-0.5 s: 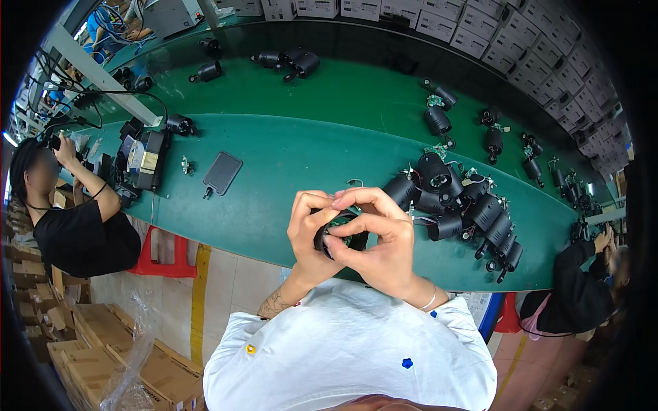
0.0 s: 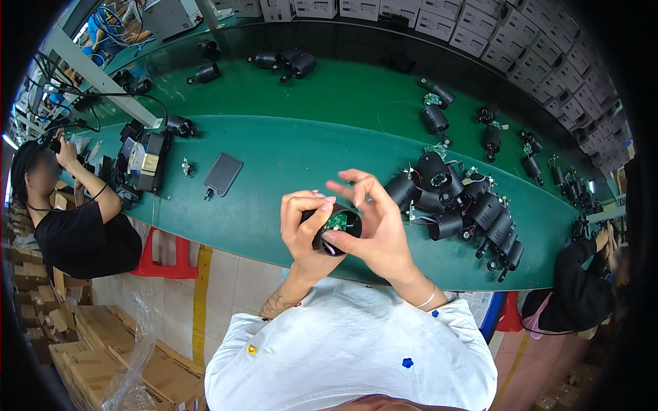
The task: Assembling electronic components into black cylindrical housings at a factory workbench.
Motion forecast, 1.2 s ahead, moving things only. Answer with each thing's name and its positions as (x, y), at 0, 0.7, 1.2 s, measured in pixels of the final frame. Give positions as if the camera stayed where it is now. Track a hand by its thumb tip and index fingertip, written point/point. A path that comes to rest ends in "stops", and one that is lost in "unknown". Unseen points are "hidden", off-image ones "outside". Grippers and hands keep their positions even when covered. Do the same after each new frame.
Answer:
black cylindrical housing with circuit board: (334, 229) (330, 221) (326, 151)
left hand: (349, 219)/(338, 205) (350, 218)/(331, 194) outside
right hand: (329, 238)/(343, 218) (329, 240)/(350, 193) (344, 141)/(335, 147)

